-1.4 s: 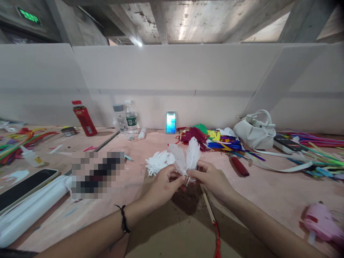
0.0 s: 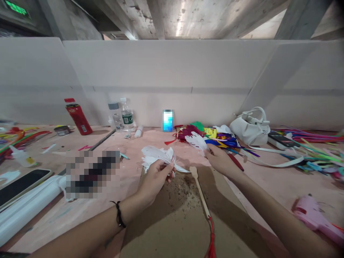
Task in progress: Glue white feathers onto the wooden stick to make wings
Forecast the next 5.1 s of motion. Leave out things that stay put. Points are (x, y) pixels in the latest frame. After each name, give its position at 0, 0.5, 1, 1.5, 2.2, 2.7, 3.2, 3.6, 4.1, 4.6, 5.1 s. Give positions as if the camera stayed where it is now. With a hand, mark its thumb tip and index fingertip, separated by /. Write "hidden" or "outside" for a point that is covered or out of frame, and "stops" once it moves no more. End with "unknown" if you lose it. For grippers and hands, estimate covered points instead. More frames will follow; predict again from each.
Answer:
bunch of white feathers: (197, 141) (193, 153) stops
single white feather: (155, 154) (157, 158) (164, 164) (160, 167) (159, 170) (153, 180) (150, 172) (153, 176) (156, 188) (145, 178) (151, 180)
left hand: (176, 163)/(175, 170) (180, 166)/(180, 171) (180, 168)/(178, 181) (180, 172)/(179, 181) (179, 172)/(184, 177) (174, 175)/(175, 176) (174, 167)/(175, 181) (177, 169)/(179, 180) (180, 169)/(182, 183) (174, 168)/(177, 179) (176, 169)/(177, 181)
right hand: (203, 151)/(204, 154) (183, 169)/(183, 177) (185, 172)/(183, 177) (185, 175)/(184, 178) (187, 175)/(185, 179) (192, 161)/(192, 164) (188, 168)/(184, 169) (187, 172)/(183, 174) (188, 171)/(186, 174) (189, 166)/(184, 169) (188, 170)/(185, 173)

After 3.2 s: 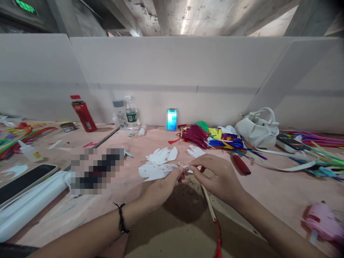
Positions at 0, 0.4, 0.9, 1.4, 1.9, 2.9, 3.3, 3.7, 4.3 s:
single white feather: (155, 171) (158, 174) (161, 187) (150, 177) (155, 178) (161, 176) (172, 158) stops
left hand: (179, 166)/(180, 181) (183, 168)/(185, 180) (187, 169)/(188, 183) (180, 167)/(182, 179) (182, 169)/(183, 181) (189, 180)/(193, 185) (192, 185)/(195, 185) (185, 185)/(191, 181) (186, 191)/(193, 183)
right hand: (194, 168)/(190, 169) (193, 172)/(188, 174) (195, 171)/(192, 174) (195, 166)/(191, 169) (193, 170)/(190, 173) (219, 146)/(223, 158) (224, 143)/(225, 148) (179, 123)/(178, 120) (174, 117)/(172, 112)

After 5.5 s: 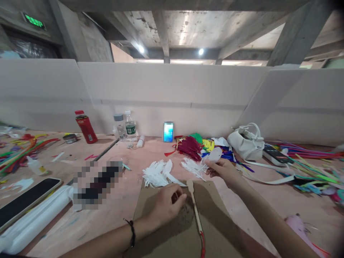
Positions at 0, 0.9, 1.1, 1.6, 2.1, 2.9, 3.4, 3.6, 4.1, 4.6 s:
wooden stick with red tassel: (196, 213) (174, 201) (175, 202) (171, 205) (172, 205) (180, 206) (183, 191) (183, 191) (175, 201) (179, 211)
single white feather: (169, 172) (173, 160) (163, 160) (162, 161) (161, 163) (161, 177) (162, 179) (163, 179) (154, 174) (160, 176)
single white feather: (214, 155) (214, 162) (213, 169) (207, 178) (203, 176) (201, 189) (202, 192) (203, 192) (191, 173) (204, 184)
left hand: (185, 195)/(185, 199) (185, 188)/(184, 181) (185, 188)/(180, 182) (183, 177)/(180, 185) (181, 177)/(178, 184) (181, 183)/(181, 196) (183, 185)/(182, 198) (182, 184)/(182, 198) (175, 175)/(178, 187) (182, 180)/(183, 188)
right hand: (203, 162)/(202, 167) (203, 166)/(206, 164) (197, 170)/(204, 170) (191, 177)/(198, 180) (193, 175)/(196, 173) (174, 134)/(174, 129) (170, 133)/(171, 128) (173, 129)/(173, 123) (202, 184)/(201, 181) (186, 185)/(187, 190)

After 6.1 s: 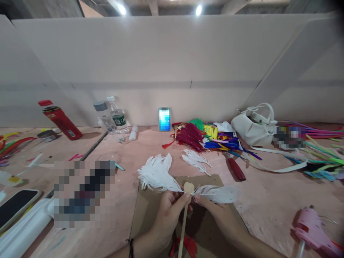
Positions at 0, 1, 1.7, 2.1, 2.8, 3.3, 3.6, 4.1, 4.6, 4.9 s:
wooden stick with red tassel: (184, 226) (183, 222) (179, 224) (180, 224) (180, 225) (175, 225) (177, 228) (185, 228) (194, 205) (176, 257)
single white feather: (161, 180) (157, 179) (158, 179) (158, 179) (162, 179) (158, 178) (162, 179) (165, 179) (187, 176) (184, 178)
single white feather: (219, 194) (205, 184) (205, 183) (206, 185) (213, 191) (204, 186) (213, 193) (218, 188) (215, 223) (209, 231)
left hand: (190, 192)/(187, 196) (184, 186)/(183, 190) (185, 187)/(184, 193) (186, 188)/(184, 194) (189, 190)/(186, 197) (184, 187)/(182, 195) (188, 189)/(184, 196) (193, 195)/(191, 195) (199, 207)/(188, 181) (191, 194)/(195, 206)
right hand: (196, 193)/(195, 199) (211, 181)/(205, 185) (222, 171)/(221, 184) (202, 186)/(203, 201) (197, 188)/(197, 206) (205, 185)/(201, 197) (195, 191)/(199, 202) (199, 188)/(202, 200) (205, 203)/(205, 206) (205, 213)/(195, 213)

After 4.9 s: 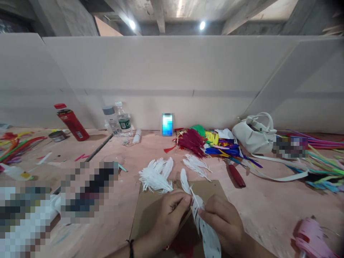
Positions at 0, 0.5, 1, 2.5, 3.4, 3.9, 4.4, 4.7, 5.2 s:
single white feather: (207, 233) (189, 231) (181, 233) (179, 247) (186, 238) (184, 239) (183, 242) (181, 240) (183, 243)
left hand: (191, 196)/(195, 208) (193, 201)/(193, 208) (195, 203)/(198, 213) (190, 210)/(191, 219) (191, 210)/(193, 221) (192, 206)/(194, 217) (191, 213)/(197, 219) (192, 204)/(196, 214) (189, 212)/(192, 219)
right hand: (204, 216)/(195, 214) (202, 201)/(197, 198) (199, 199)/(195, 200) (199, 204)/(194, 207) (198, 205)/(194, 207) (198, 202)/(193, 205) (199, 205)/(194, 208) (200, 199)/(198, 204) (199, 206)/(192, 207)

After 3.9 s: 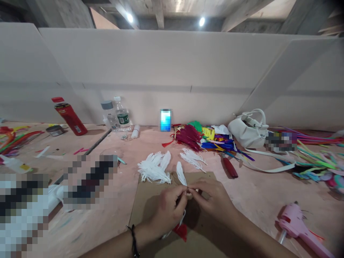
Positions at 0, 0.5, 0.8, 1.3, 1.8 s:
left hand: (187, 193)/(189, 202) (186, 199)/(191, 205) (187, 190)/(190, 200) (184, 199)/(187, 205) (192, 197)/(196, 206)
right hand: (192, 190)/(188, 192) (193, 192)/(189, 195) (195, 186)/(193, 191) (193, 193)/(187, 194) (205, 177)/(204, 182)

